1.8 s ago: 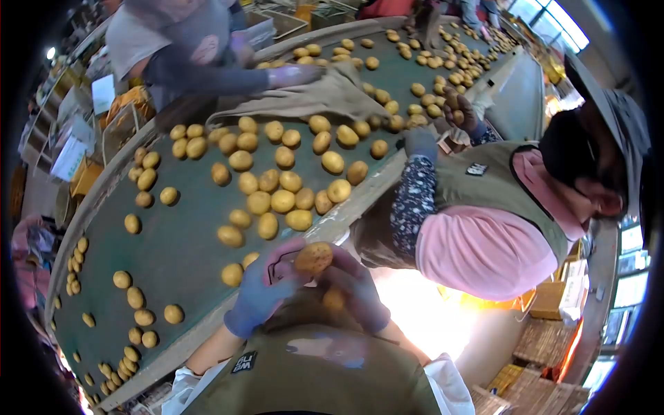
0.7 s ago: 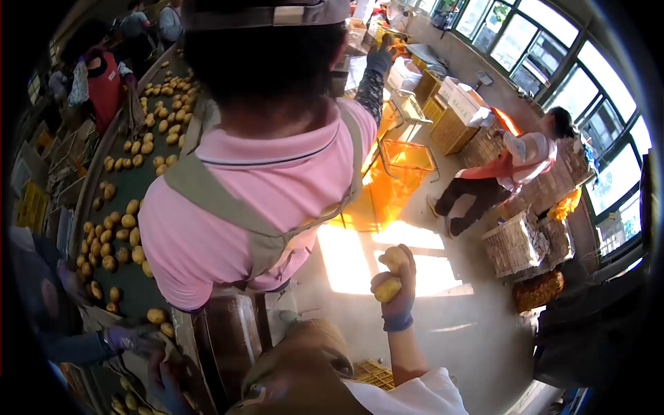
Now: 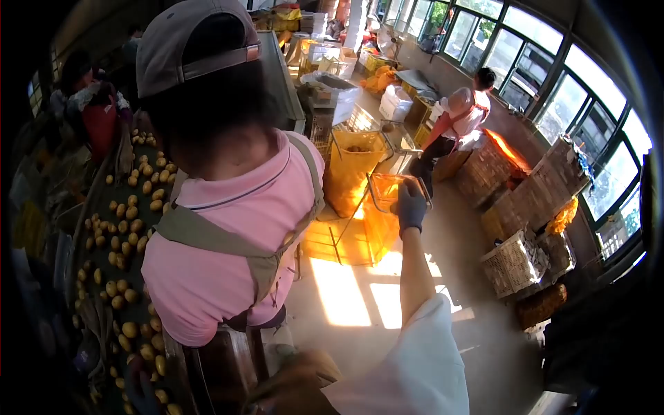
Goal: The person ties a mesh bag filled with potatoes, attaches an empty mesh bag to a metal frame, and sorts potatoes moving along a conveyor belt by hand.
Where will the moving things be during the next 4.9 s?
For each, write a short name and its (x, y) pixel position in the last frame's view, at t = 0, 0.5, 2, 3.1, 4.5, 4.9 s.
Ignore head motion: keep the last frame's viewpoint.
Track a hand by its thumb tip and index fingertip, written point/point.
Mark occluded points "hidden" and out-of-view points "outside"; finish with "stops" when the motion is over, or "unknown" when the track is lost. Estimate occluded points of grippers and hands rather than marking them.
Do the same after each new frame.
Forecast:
yellow potato: (349, 302) (336, 275) (275, 363) hidden hidden hidden
round blemished potato: hidden hidden hidden hidden (151, 312) (158, 262)
left hand: (143, 375)/(137, 361) (137, 368)/(136, 356) (141, 412)/(137, 402) outside (145, 310)/(147, 308) (116, 379)/(117, 390)
right hand: (400, 185)/(401, 183) (358, 271)/(339, 261) (269, 360)/(273, 366) outside (146, 306)/(141, 302) (154, 260)/(147, 256)

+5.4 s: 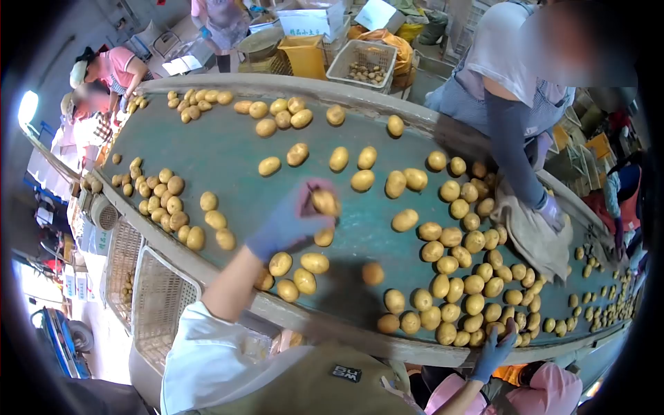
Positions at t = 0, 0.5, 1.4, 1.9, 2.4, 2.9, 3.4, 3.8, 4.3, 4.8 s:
round blemished potato: (496, 330) (468, 344) (532, 331) (553, 343) (563, 350) (568, 365) (586, 378) hidden hidden hidden
oblong blemished potato: (325, 201) (315, 176) (515, 322) (556, 337) (566, 342) (573, 341) (584, 336) stops
left hand: (331, 222)/(330, 191) (329, 175)/(320, 146) (514, 320)/(515, 308) (558, 337)/(555, 330) (567, 340)/(565, 336) (571, 341)/(570, 335) (584, 330)/(580, 330) (587, 323)/(584, 325) (577, 322)/(576, 306) (569, 318)/(575, 303)
right hand: (500, 327)/(508, 323) (486, 335)/(467, 328) (542, 342)/(540, 322) (557, 350)/(553, 339) (565, 356)/(566, 344) (570, 370)/(571, 360) (586, 378)/(587, 376) (600, 350)/(600, 341) (591, 329)/(589, 320) (593, 327)/(589, 325)

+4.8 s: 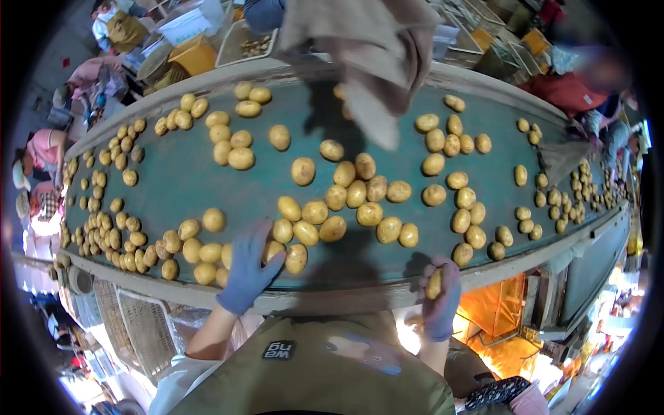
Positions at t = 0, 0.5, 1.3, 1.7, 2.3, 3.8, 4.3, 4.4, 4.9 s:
oblong blemished potato: (435, 282) (439, 256) hidden hidden hidden hidden hidden hidden hidden
left hand: (279, 256)/(269, 225) (326, 256)/(299, 217) (467, 272)/(486, 248) (496, 278)/(507, 253) (560, 229)/(570, 209) (545, 266)/(559, 234) (557, 258)/(569, 240) (561, 241)/(567, 230) (549, 232)/(553, 209)
right hand: (446, 266)/(436, 259) (431, 258)/(438, 237) (517, 251)/(533, 238) (518, 257)/(534, 244) (544, 268)/(561, 257) (587, 225)/(593, 219) (566, 258)/(575, 236) (571, 251)/(579, 230) (592, 234)/(598, 223)

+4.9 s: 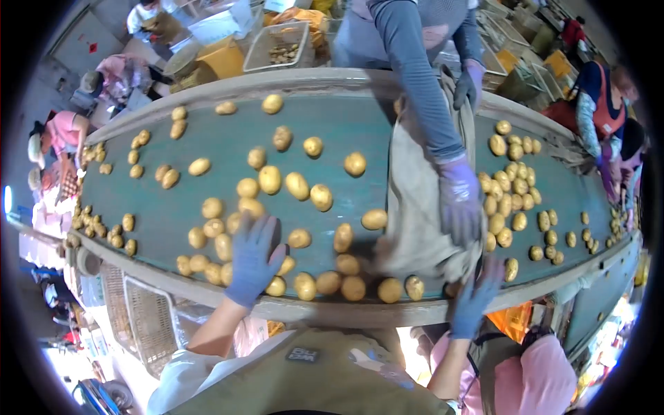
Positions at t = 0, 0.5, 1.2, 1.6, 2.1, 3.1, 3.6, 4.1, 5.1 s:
handful of yellow potatoes: hidden hidden hidden (527, 258) (542, 262) (578, 263) (578, 255) (583, 238) (600, 252)
left hand: (283, 249)/(272, 220) (394, 289)/(415, 256) (434, 308)/(453, 289) (471, 302)/(489, 285) (504, 294)/(518, 278) (545, 278)/(558, 257) (560, 259)/(567, 244) (572, 255)/(577, 240) (580, 240)/(580, 225)
right hand: (469, 276)/(491, 259) (427, 312)/(435, 293) (487, 304)/(496, 287) (522, 263)/(533, 248) (542, 265)/(545, 262) (582, 253)/(576, 247) (575, 261)/(579, 246) (584, 240)/(585, 233) (604, 246)/(598, 238)

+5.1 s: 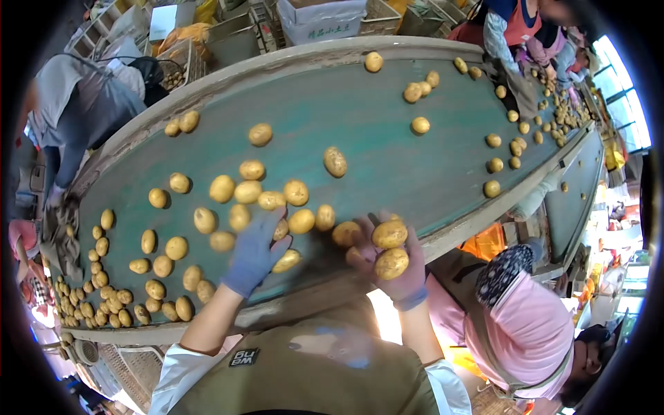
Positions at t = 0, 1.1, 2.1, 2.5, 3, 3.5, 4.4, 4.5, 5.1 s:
handful of yellow potatoes: (390, 249) (441, 217) (468, 229) (486, 217) (476, 228) (476, 216) hidden hidden hidden
round speckled potato: hidden hidden (332, 256) (352, 244) (373, 232) (370, 250) hidden hidden hidden
left hand: (288, 242)/(282, 212) (417, 235)/(414, 193) (339, 272)/(289, 245) (412, 186)/(379, 156) (378, 248)/(364, 218) (380, 256)/(363, 234) (444, 194)/(427, 170) (427, 194)/(416, 172) (443, 212)/(428, 187)
right hand: (411, 228)/(383, 214) (448, 215)/(432, 195) (482, 218)/(458, 208) (504, 206)/(480, 195) (493, 212)/(471, 204) (488, 197)/(469, 192) (438, 174)/(408, 179) stops

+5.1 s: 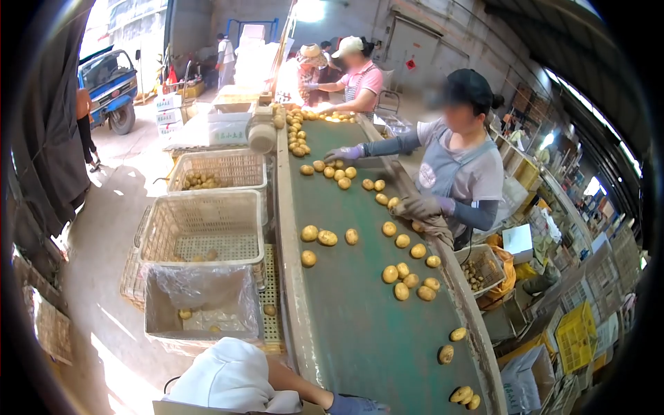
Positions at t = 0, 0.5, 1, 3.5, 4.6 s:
left hand: outside outside outside (481, 400)/(496, 394) (464, 354)/(480, 345)
right hand: (420, 409)/(407, 392) (421, 412)/(409, 396) outside/(413, 409) unknown

